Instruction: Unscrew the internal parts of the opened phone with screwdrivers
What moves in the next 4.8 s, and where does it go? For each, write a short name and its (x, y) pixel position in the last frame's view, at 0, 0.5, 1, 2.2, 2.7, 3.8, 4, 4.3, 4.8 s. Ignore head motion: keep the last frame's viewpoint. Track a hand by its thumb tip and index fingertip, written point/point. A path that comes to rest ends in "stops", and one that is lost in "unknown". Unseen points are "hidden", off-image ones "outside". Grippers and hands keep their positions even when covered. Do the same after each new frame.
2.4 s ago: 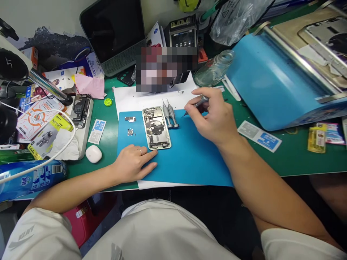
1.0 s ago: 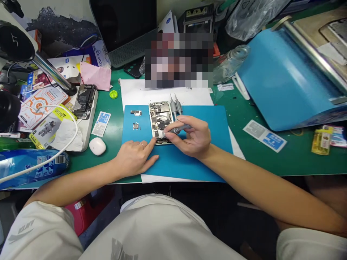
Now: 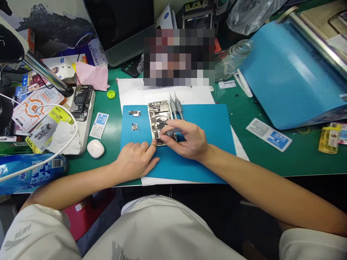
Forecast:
right hand: (161, 137)/(167, 124) (160, 138)/(166, 124) (162, 137)/(167, 121) (160, 141)/(160, 129) (163, 139)/(162, 126) (165, 141)/(161, 129) (161, 142)/(160, 132) (159, 144)/(159, 135) (163, 140)/(160, 129)

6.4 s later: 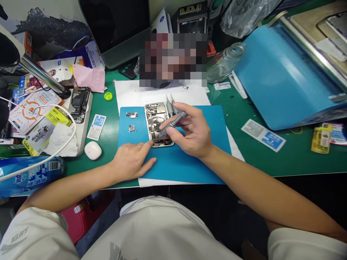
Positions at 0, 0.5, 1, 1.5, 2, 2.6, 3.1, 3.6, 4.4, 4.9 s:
silver-grey precision screwdriver: (173, 123) (173, 123) (173, 124) (176, 124) (176, 123) (206, 100) (179, 103) (175, 107) stops
dark grey precision screwdriver: (174, 104) (174, 104) (174, 104) (174, 104) (174, 104) (174, 104) (174, 104) (176, 105) (209, 93) (199, 99)
left hand: (155, 159)/(151, 142) (157, 161)/(156, 150) (157, 161)/(161, 143) (157, 161)/(161, 143) (157, 162)/(160, 143) (155, 162)/(160, 147) stops
right hand: (168, 129)/(171, 107) (167, 128)/(171, 105) (167, 130)/(170, 108) (170, 127)/(175, 104) (171, 126)/(174, 102) (199, 101)/(189, 102) (187, 117)/(173, 114) (178, 122)/(176, 123) (215, 88)/(212, 88) (200, 99)/(197, 90)

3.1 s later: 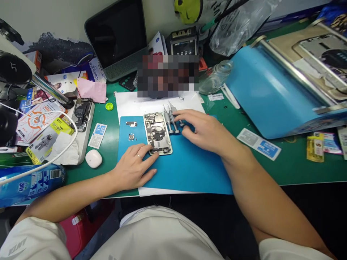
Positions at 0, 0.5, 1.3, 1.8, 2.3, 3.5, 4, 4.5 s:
dark grey precision screwdriver: (171, 116) (172, 117) (198, 110) (191, 114) (192, 111) (166, 145) (163, 149) (163, 150)
right hand: (184, 126)/(171, 123) (177, 131)/(174, 132) (207, 102)/(205, 101) (195, 111)/(192, 102) (181, 118)/(191, 96) (165, 147)/(170, 134) (162, 150)/(167, 141) (161, 148)/(164, 142)

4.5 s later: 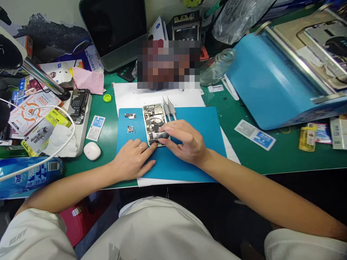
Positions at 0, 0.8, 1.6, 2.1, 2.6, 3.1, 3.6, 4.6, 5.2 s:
dark grey precision screwdriver: (164, 135) (162, 135) (164, 132) (164, 132) (167, 129) (162, 135) (163, 135) (168, 129) (164, 135)
right hand: (160, 139)/(163, 132) (158, 139)/(162, 133) (162, 137)/(166, 124) (161, 138)/(164, 123) (164, 135)/(169, 118) (159, 141)/(161, 131) (162, 139)/(163, 128) (163, 136)/(169, 120) (160, 140)/(162, 130)

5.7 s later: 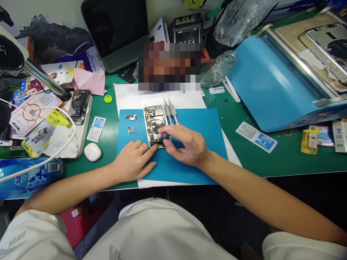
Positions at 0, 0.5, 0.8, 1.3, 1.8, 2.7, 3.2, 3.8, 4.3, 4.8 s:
dark grey precision screwdriver: (165, 136) (164, 136) (169, 130) (168, 131) (167, 131) (170, 127) (172, 126) (159, 131) stops
right hand: (163, 140)/(164, 131) (162, 141)/(165, 130) (165, 136)/(173, 118) (164, 138)/(171, 120) (164, 137)/(170, 120) (166, 134)/(172, 116) (166, 133)/(173, 114) (155, 138)/(160, 123) (158, 135)/(160, 118) (156, 138)/(158, 121)

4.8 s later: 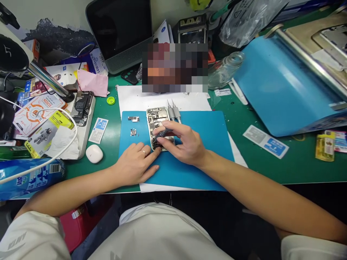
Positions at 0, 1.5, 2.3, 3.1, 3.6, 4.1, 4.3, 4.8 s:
dark grey precision screwdriver: (162, 134) (159, 142) (158, 139) (158, 137) (157, 138) (158, 135) (159, 135) (160, 133)
right hand: (159, 140)/(162, 124) (156, 144)/(154, 135) (154, 142)/(155, 133) (158, 140)/(157, 130) (157, 142)/(156, 131) (156, 141)/(155, 128) (158, 141)/(158, 126) (159, 139)/(163, 120)

